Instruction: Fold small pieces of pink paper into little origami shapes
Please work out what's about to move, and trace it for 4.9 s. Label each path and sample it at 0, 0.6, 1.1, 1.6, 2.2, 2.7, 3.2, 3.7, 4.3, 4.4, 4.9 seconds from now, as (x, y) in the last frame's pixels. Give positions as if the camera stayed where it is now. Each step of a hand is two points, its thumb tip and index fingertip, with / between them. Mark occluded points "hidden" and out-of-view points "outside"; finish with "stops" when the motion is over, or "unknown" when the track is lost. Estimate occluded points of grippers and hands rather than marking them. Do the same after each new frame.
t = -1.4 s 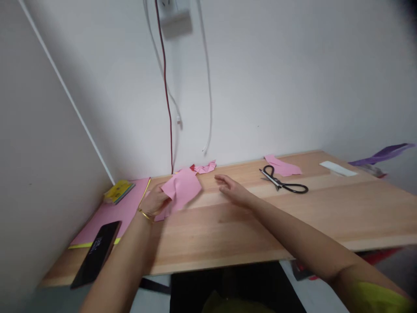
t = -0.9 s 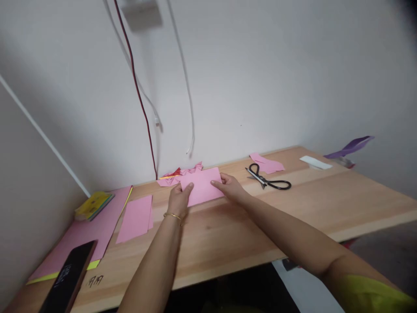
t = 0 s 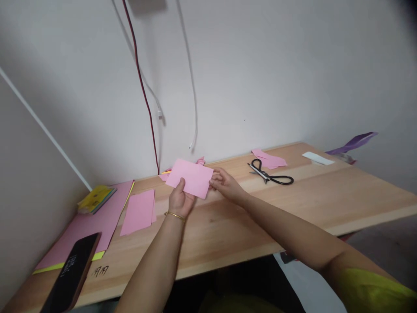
left hand: (184, 178)/(185, 169) (190, 178)/(196, 172) (201, 184)/(198, 179) (201, 184)/(200, 180) (201, 184)/(198, 179) (196, 182)/(194, 178) (195, 181)/(192, 177) (191, 180)/(188, 176) (199, 183)/(197, 178) stops
right hand: (212, 183)/(209, 173) (214, 183)/(213, 184) (212, 181)/(214, 177) (211, 182)/(211, 185) stops

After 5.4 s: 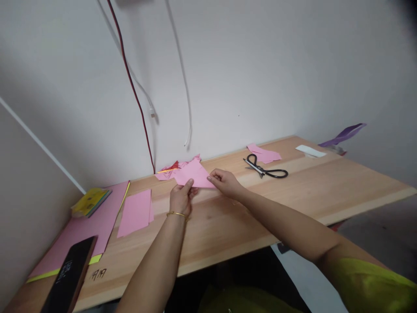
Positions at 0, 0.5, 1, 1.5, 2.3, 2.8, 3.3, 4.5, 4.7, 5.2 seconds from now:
small pink paper sheet: (194, 176) (198, 192) (201, 188) (201, 188) (203, 190) (201, 193) (201, 190) (205, 193) (205, 194) (197, 177)
left hand: (194, 180)/(192, 181) (179, 177)/(177, 178) (206, 196)/(211, 199) (206, 198)/(211, 199) (204, 207)/(216, 203) (187, 208)/(194, 205) (213, 209)/(219, 203) (194, 198)/(187, 192) (194, 200)/(188, 196) (191, 185)/(188, 182)
right hand: (208, 178)/(212, 182) (210, 189)/(214, 192) (211, 192)/(213, 191) (218, 196)/(214, 200) (228, 200)/(220, 206) (229, 202)/(220, 207) (229, 202)/(220, 206) (217, 182)/(214, 183) (214, 179)/(211, 176) (210, 181)/(212, 184)

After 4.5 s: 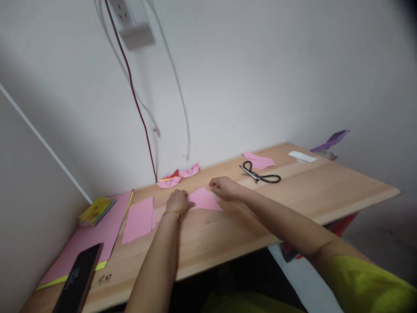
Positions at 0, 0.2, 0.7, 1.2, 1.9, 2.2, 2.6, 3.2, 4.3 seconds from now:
small pink paper sheet: (204, 199) (204, 201) (195, 185) (192, 181) (197, 183) (201, 185) (202, 187) (205, 194) (205, 194)
left hand: (194, 204)/(187, 199) (194, 206)/(188, 203) (190, 192)/(188, 190) (190, 188)/(187, 187) (192, 189)/(190, 188) (194, 189)/(192, 188) (193, 192)/(195, 190) (195, 205)/(197, 205) (196, 201)/(192, 206)
right hand: (214, 189)/(212, 189) (212, 185)/(209, 183) (207, 188)/(210, 191) (213, 173)/(209, 186) (208, 186)/(208, 184) (210, 183)/(211, 183) (213, 186)/(211, 186) (214, 199)/(215, 200) unknown

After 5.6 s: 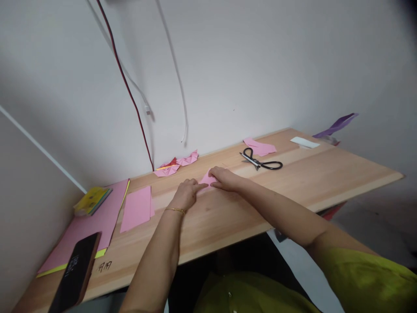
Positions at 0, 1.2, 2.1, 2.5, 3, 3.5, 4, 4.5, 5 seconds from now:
small pink paper sheet: (207, 180) (204, 182) (208, 185) (206, 186) (205, 183) (207, 180) (207, 192) (207, 193) (215, 174)
left hand: (195, 190)/(208, 185) (195, 192)/(203, 193) (194, 195)/(198, 197) (198, 193)/(200, 188) (199, 189)/(201, 186) (198, 182)/(198, 185) (201, 185)/(204, 185) (198, 189)/(199, 191) (185, 184)/(185, 187)
right hand: (213, 184)/(210, 177) (215, 184)/(208, 189) (225, 179)/(220, 184) (217, 192)/(213, 187) (211, 183)/(212, 185) (210, 175)/(210, 177) (207, 180)/(208, 184) (205, 182)/(208, 186) (218, 162)/(221, 167)

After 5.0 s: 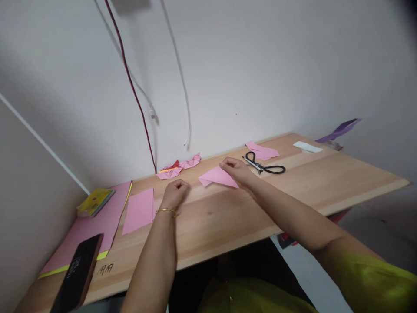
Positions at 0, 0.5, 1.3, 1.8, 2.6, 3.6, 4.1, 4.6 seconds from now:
small pink paper sheet: (218, 177) (210, 181) (211, 182) (213, 181) (206, 186) stops
black-handled scissors: (262, 167) (262, 167) (262, 167) (262, 167) (262, 167) (262, 167) (262, 167) (254, 166)
white pen: (252, 163) (252, 163) (252, 163) (252, 163) (252, 163) (244, 159) (260, 153) (240, 171)
left hand: (187, 187)/(187, 190) (199, 183)/(200, 185) (195, 182)/(196, 186) (197, 182)/(197, 186) (185, 185)/(190, 183) (207, 196)/(209, 191) (204, 197)/(208, 189) (202, 197)/(203, 196)
right hand: (221, 166)/(223, 170) (215, 176)/(210, 167) (229, 166)/(229, 167) (215, 171)/(217, 176) (223, 181)/(215, 183) (245, 164)/(249, 164) (266, 159)/(270, 160) (254, 169)/(260, 170)

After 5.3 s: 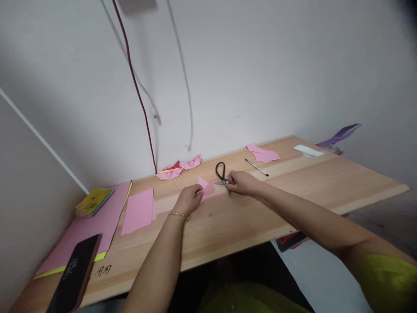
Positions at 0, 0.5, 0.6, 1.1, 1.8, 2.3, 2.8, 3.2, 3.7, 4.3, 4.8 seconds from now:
black-handled scissors: (225, 179) (218, 185) (219, 186) (224, 186) (224, 190) (224, 192) (223, 193) (223, 196) (221, 198) (217, 199) (216, 201)
right hand: (229, 186)/(232, 183) (222, 187)/(225, 187) (225, 188)/(225, 189) (233, 191)/(226, 190) (233, 191)/(224, 193) (233, 194)/(225, 195) (231, 196)/(225, 197) (231, 198)/(225, 199) (230, 199)/(224, 201) (226, 200)/(220, 201) (225, 202)/(220, 203)

